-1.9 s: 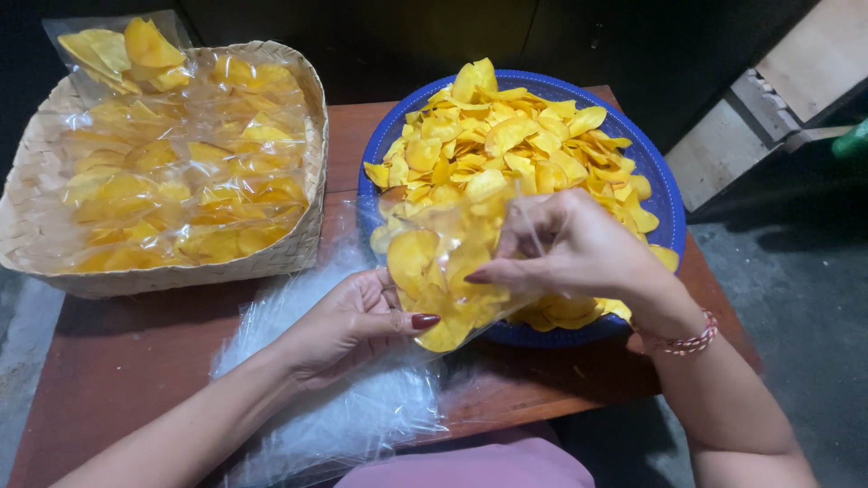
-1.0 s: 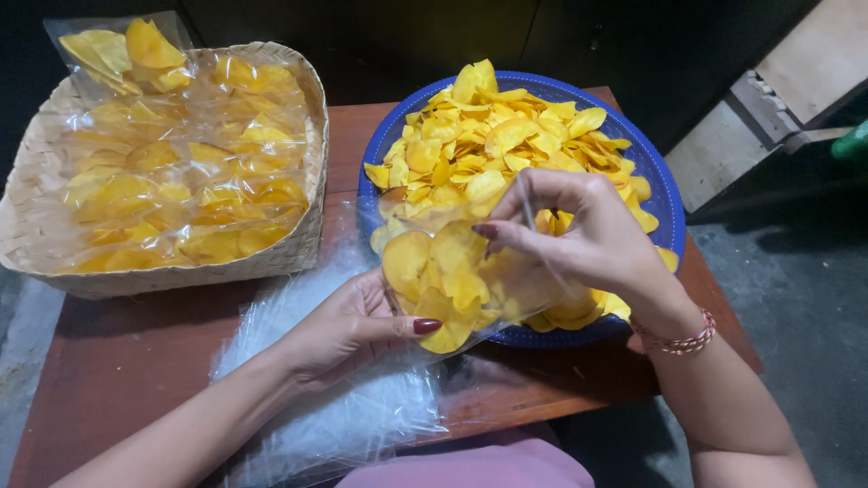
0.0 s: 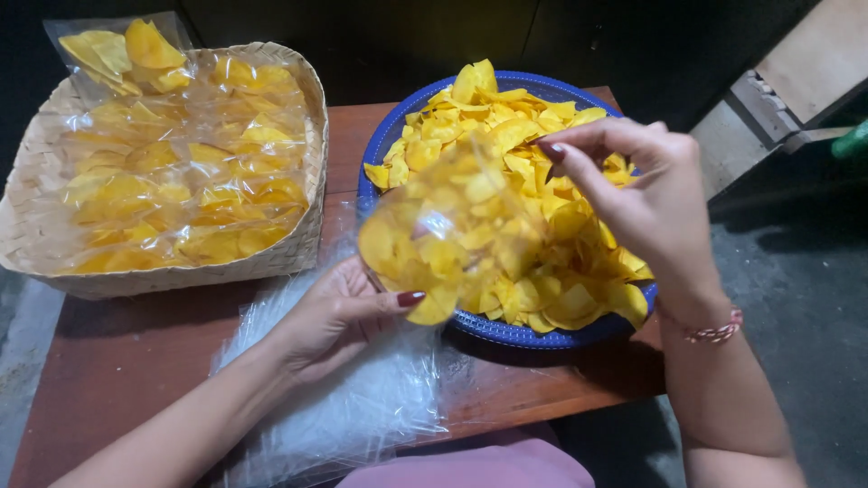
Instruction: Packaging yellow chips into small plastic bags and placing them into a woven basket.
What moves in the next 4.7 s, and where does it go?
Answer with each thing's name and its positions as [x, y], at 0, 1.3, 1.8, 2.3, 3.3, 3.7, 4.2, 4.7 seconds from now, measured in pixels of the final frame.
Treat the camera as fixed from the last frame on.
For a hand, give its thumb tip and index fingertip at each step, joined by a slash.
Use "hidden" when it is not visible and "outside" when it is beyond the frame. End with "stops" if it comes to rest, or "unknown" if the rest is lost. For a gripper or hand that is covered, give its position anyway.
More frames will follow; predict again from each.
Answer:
clear plastic chip bag: [437, 237] [441, 265] [424, 231] [427, 233] [434, 252] [400, 225] [423, 232] [421, 253]
left hand: [412, 302]/[420, 253] [427, 323]/[440, 269] [407, 290]/[411, 243] [409, 300]/[409, 244] [428, 304]/[433, 251] [400, 285]/[398, 226] [398, 274]/[394, 239] [392, 254]/[404, 246]
right hand: [544, 160]/[533, 155] [470, 239]/[466, 229] [524, 248]/[530, 235] [554, 164]/[563, 164] [478, 249]/[479, 260] [482, 243]/[479, 232] [481, 223]/[466, 188] [464, 245]/[463, 221]

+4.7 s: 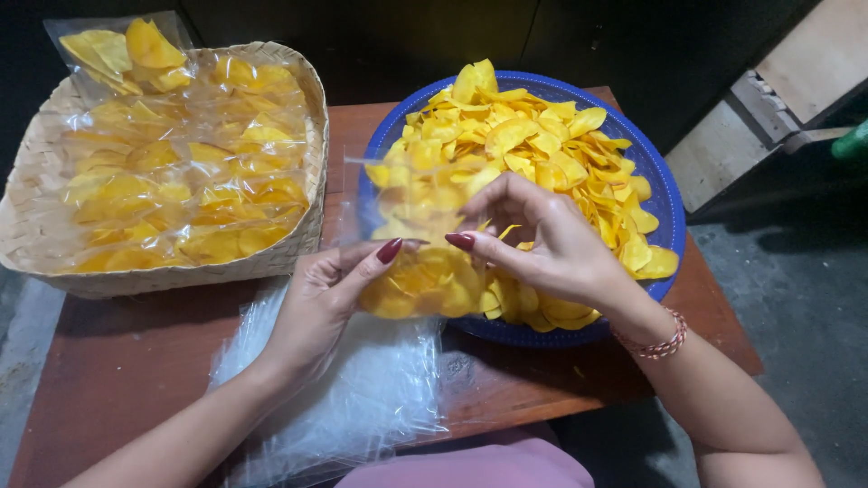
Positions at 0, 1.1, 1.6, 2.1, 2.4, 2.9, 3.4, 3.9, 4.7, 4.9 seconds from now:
clear plastic chip bag: [420, 251] [414, 228] [414, 231] [419, 229] [421, 227] [404, 211] [407, 229] [427, 255] [433, 251] [408, 238]
left hand: [391, 252]/[404, 244] [372, 225]/[390, 227] [376, 233]/[394, 220] [363, 224]/[389, 215] [357, 221]/[371, 214] [352, 232]/[345, 252] [358, 251]/[349, 277] [363, 264]/[338, 290] [416, 294]/[398, 222] [372, 263]/[363, 220]
right hand: [463, 243]/[462, 219] [473, 222]/[469, 195] [471, 211]/[482, 174] [494, 186]/[481, 190] [504, 185]/[478, 196] [486, 204]/[474, 213] [466, 224]/[490, 242] [394, 293]/[406, 287] [466, 266]/[464, 213] [464, 254]/[472, 183]

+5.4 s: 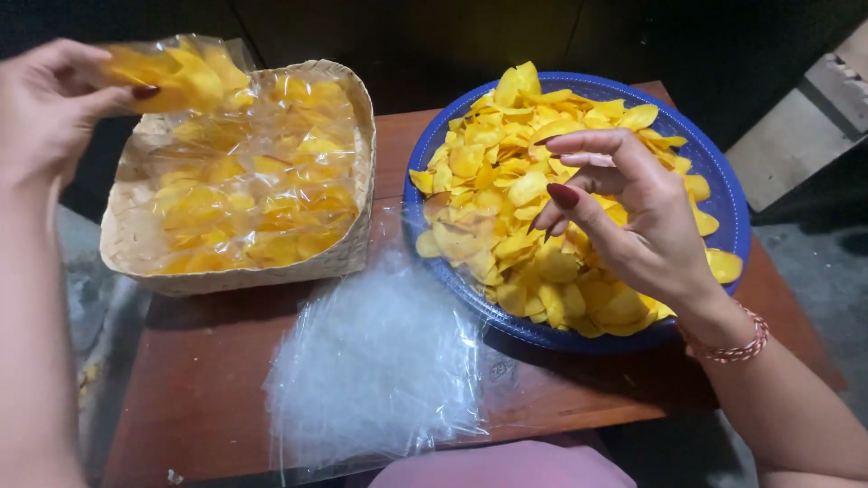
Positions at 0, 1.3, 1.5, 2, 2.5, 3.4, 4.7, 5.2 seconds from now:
clear plastic chip bag: [163, 77] [202, 88] stops
clear plastic chip bag: [437, 255] [437, 255] [437, 255] [452, 251] [458, 250] [407, 203] [469, 267] [482, 268]
left hand: [143, 92]/[111, 61] [236, 139]/[246, 109] [235, 133]/[244, 94] [417, 252]/[421, 219] [471, 294]/[443, 235] [327, 202]/[347, 212] [445, 230]/[463, 203] [456, 248]/[467, 217]
right hand: [557, 194]/[554, 154] [509, 265]/[492, 239] [498, 271]/[469, 240] [497, 264]/[475, 224] [511, 251]/[473, 220] [494, 276]/[466, 244] [532, 232]/[501, 209] [515, 271]/[504, 236]

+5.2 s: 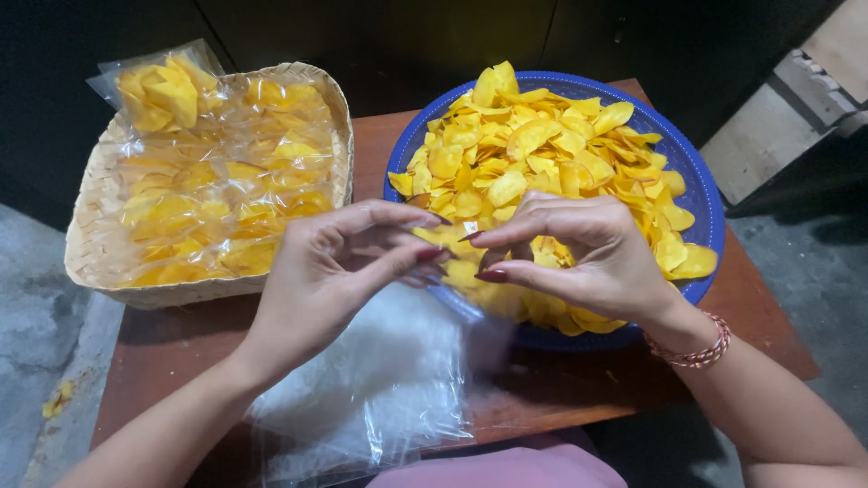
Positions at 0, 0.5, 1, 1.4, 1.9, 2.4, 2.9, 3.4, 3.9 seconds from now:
clear plastic chip bag: [454, 278] [453, 279] [465, 253] [463, 267] [439, 273] [467, 346] [480, 339] [437, 270] [387, 217]
left hand: [429, 258]/[439, 225] [420, 249]/[437, 240] [403, 242]/[416, 225] [430, 306]/[448, 270] [520, 429]/[524, 379] [447, 355]/[496, 292] [440, 341]/[486, 311] [410, 251]/[443, 237] [338, 199]/[375, 188]
right hand: [490, 279]/[478, 244] [489, 268]/[474, 257] [461, 284]/[463, 272] [467, 325]/[450, 302] [444, 359]/[403, 319] [469, 373]/[428, 348] [453, 368]/[431, 352] [505, 322]/[485, 285] [629, 172]/[600, 111]

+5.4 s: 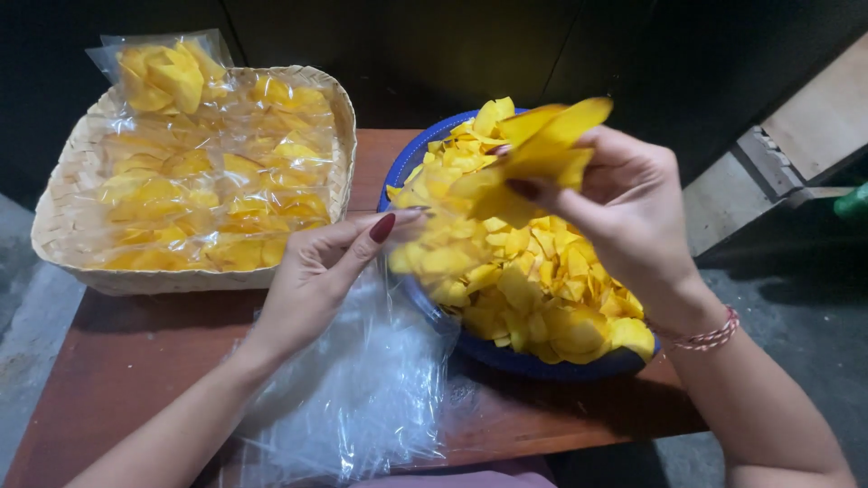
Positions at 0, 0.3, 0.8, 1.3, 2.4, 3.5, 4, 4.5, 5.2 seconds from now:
clear plastic chip bag: [420, 251] [404, 259] [422, 244] [409, 257] [396, 252] [395, 261] [396, 251] [394, 258] [386, 245]
handful of yellow chips: [540, 156] [445, 188] [450, 175] [432, 203] [412, 228] [394, 256] [393, 252] [383, 261] [374, 257]
left hand: [388, 231]/[418, 215] [376, 225]/[407, 213] [356, 245]/[396, 186] [305, 237]/[417, 208] [384, 260]/[424, 206] [396, 266]/[416, 228] [398, 264]/[416, 222] [400, 270]/[417, 230] [392, 250]/[423, 212]
right hand: [523, 191]/[521, 148] [436, 224]/[428, 188] [447, 179]/[431, 161] [441, 192]/[423, 182] [429, 204]/[427, 183] [411, 214]/[398, 206] [431, 218]/[437, 191] [399, 242]/[399, 217] [442, 283]/[432, 261]

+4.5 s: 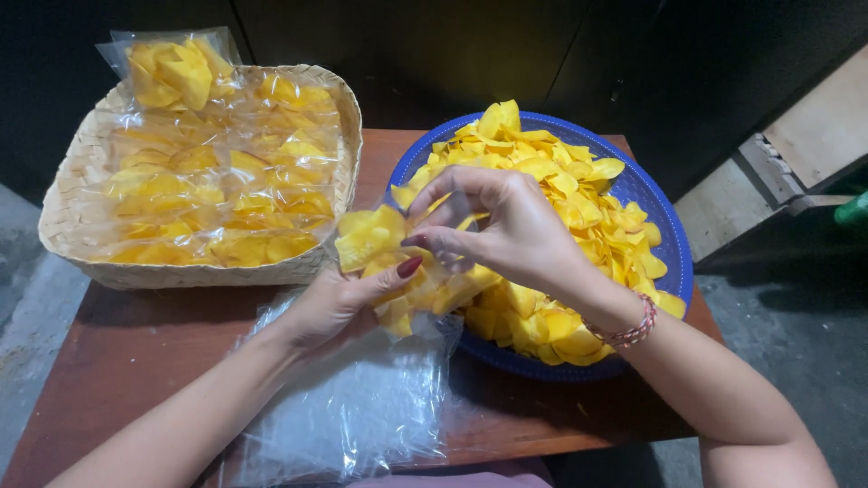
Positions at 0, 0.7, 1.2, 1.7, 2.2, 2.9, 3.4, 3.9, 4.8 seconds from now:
clear plastic chip bag: [404, 258] [397, 244] [380, 217] [390, 209] [386, 202] [457, 269] [450, 286] [453, 296] [444, 278]
handful of yellow chips: [393, 260] [384, 255] [364, 238] [383, 237] [384, 232] [460, 287] [451, 307] [453, 311] [444, 278]
left hand: [409, 269]/[425, 230] [403, 249]/[432, 212] [379, 227]/[406, 184] [391, 256]/[407, 194] [397, 260]/[412, 231] [445, 274]/[456, 251] [428, 274]/[452, 260] [414, 280]/[440, 258] [377, 243]/[409, 249]
right hand: [410, 241]/[411, 216] [453, 282]/[442, 260] [566, 170]/[567, 149] [448, 212]/[444, 216] [453, 224]/[457, 158] [498, 236]/[488, 237] [493, 266]/[472, 266] [502, 272]/[472, 259] [479, 295]/[468, 261]

